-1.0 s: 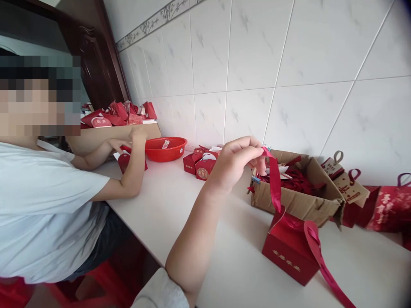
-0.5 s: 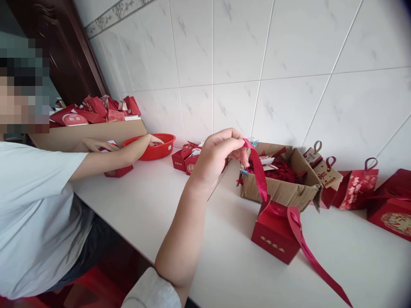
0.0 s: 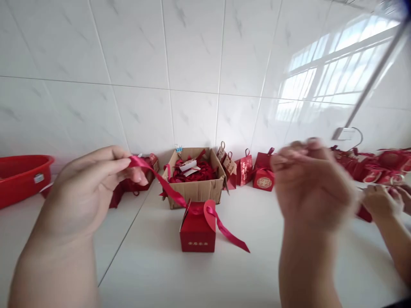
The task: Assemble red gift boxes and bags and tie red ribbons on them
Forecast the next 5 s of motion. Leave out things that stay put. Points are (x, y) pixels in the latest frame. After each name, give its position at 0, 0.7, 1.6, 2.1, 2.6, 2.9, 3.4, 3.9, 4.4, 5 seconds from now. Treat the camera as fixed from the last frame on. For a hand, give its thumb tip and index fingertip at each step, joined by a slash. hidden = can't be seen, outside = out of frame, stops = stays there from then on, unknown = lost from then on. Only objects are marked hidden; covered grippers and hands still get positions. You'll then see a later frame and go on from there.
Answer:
small red gift box with gold lettering: (198, 231) (198, 231) (198, 231) (198, 231) (198, 231) (196, 232) (197, 232) (194, 234) (191, 234) (190, 234)
red satin ribbon: (207, 210) (204, 208) (203, 211) (203, 211) (203, 211) (197, 210) (198, 211) (195, 209) (193, 210) (191, 210)
left hand: (129, 161)/(135, 171) (182, 191)/(178, 207) (192, 199)/(182, 218) (171, 193)/(158, 198) (177, 223)/(178, 213) (177, 221)/(173, 218) (177, 225)/(176, 219) (182, 197)/(179, 191) (173, 180)/(167, 185) (134, 159)/(147, 157)

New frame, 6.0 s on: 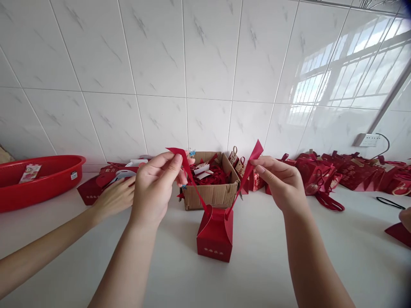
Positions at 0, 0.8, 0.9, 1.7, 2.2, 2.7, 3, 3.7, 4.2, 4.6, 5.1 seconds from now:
small red gift box with gold lettering: (215, 237) (212, 250) (213, 252) (210, 251) (209, 252) (207, 251) (207, 250) (210, 253) stops
red satin ribbon: (217, 212) (212, 225) (211, 228) (211, 226) (211, 227) (210, 226) (210, 225) (214, 227) (223, 176) (220, 179) (217, 183)
left hand: (186, 157)/(187, 162) (189, 160)/(183, 158) (186, 158)/(185, 159) (182, 158)/(179, 155) (188, 163)/(187, 154) (190, 166)/(192, 159) (191, 165)/(191, 158) (192, 165)/(194, 159) (216, 178)/(211, 160) (220, 180)/(208, 167) (222, 182)/(214, 182)
right hand: (257, 168)/(252, 164) (251, 170)/(246, 165) (251, 170)/(245, 165) (248, 175)/(242, 165) (249, 175)/(244, 166) (250, 173)/(245, 165) (253, 172)/(246, 165) (249, 173)/(246, 165) (231, 178)/(235, 165) (225, 184)/(220, 177) (221, 189)/(218, 183)

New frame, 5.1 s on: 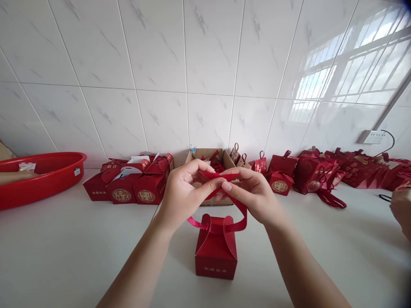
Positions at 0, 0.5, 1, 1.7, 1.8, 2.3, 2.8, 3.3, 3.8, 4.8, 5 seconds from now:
small red gift box with gold lettering: (216, 252) (217, 251) (221, 247) (224, 245) (222, 246) (216, 251) stops
red satin ribbon: (221, 180) (225, 183) (224, 182) (222, 181) (222, 181) (219, 197) (214, 194) (214, 192) (214, 189) (216, 220) (216, 229)
left hand: (224, 178)/(216, 179) (227, 181)/(217, 182) (228, 181)/(216, 182) (229, 183)/(218, 179) (230, 186)/(219, 179) (217, 188)/(218, 181) (207, 183)/(214, 185) (209, 189)/(212, 183) (213, 187)/(213, 178) (146, 219)/(148, 219) (139, 242)/(140, 246)
right hand: (224, 186)/(220, 180) (224, 192)/(229, 196) (231, 177)/(228, 191) (228, 175)/(229, 186) (228, 175)/(227, 185) (227, 194)/(230, 204) (225, 194)/(213, 192) (224, 190)/(214, 190) (225, 182)/(220, 183) (282, 223)/(279, 229) (287, 241)/(287, 250)

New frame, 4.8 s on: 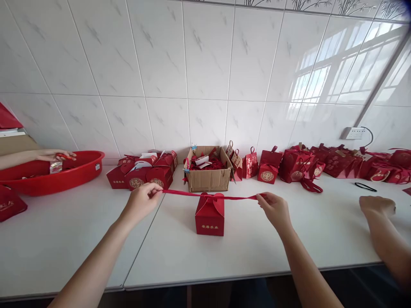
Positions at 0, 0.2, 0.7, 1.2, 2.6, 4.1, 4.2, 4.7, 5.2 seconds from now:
small red gift box with gold lettering: (210, 216) (211, 218) (210, 217) (211, 216) (219, 212) (223, 213) (228, 214) (232, 214) (235, 217)
red satin ribbon: (211, 197) (211, 204) (211, 204) (211, 203) (220, 204) (226, 205) (230, 204) (235, 200) (239, 190)
left hand: (160, 193)/(161, 194) (155, 212)/(155, 215) (165, 216)/(167, 214) (205, 202)/(204, 196) (216, 201)/(210, 209) (217, 203)/(206, 212) (221, 203)/(209, 212) (225, 205)/(226, 197) (239, 200)/(240, 203)
right hand: (257, 196)/(257, 202) (263, 210)/(263, 217) (260, 203)/(259, 202) (213, 212)/(212, 198) (228, 201)/(237, 207) (240, 202)/(240, 207) (241, 199)/(238, 203) (244, 195)/(238, 193) (252, 182)/(241, 179)

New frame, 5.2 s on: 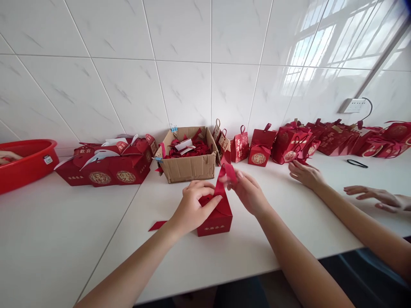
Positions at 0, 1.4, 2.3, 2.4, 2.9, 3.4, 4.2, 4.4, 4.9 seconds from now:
small red gift box with gold lettering: (215, 216) (211, 215) (210, 215) (210, 215) (210, 216) (206, 219) (211, 217) stops
red satin ribbon: (222, 182) (211, 194) (212, 196) (213, 198) (213, 198) (203, 200) (211, 191) (213, 191) (210, 193)
left hand: (221, 196)/(222, 198) (208, 194)/(209, 192) (207, 193)/(204, 191) (205, 194)/(197, 193) (204, 195)/(198, 210) (206, 189)/(201, 207) (212, 197)/(211, 191) (208, 192)/(211, 193) (210, 196)/(208, 200)
right hand: (237, 172)/(224, 168) (218, 195)/(214, 197) (212, 198)/(208, 202) (212, 199)/(208, 203) (212, 197)/(210, 206) (210, 196)/(205, 200) (212, 194)/(216, 209) (213, 192)/(214, 199) (213, 196)/(212, 193)

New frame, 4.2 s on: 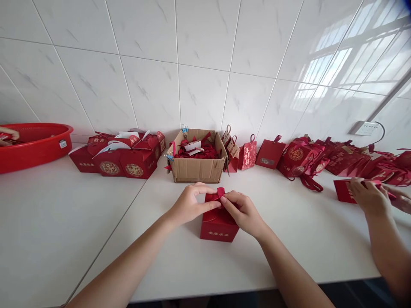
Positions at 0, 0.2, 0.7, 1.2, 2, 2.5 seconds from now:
left hand: (221, 202)/(220, 195) (218, 195)/(219, 197) (219, 200)/(216, 204) (216, 199)/(217, 204) (216, 196)/(213, 194) (214, 198)/(216, 196)
right hand: (221, 198)/(224, 213) (222, 196)/(222, 204) (222, 200)/(221, 197) (221, 202)/(220, 205) (217, 204)/(215, 210) (218, 200)/(214, 197)

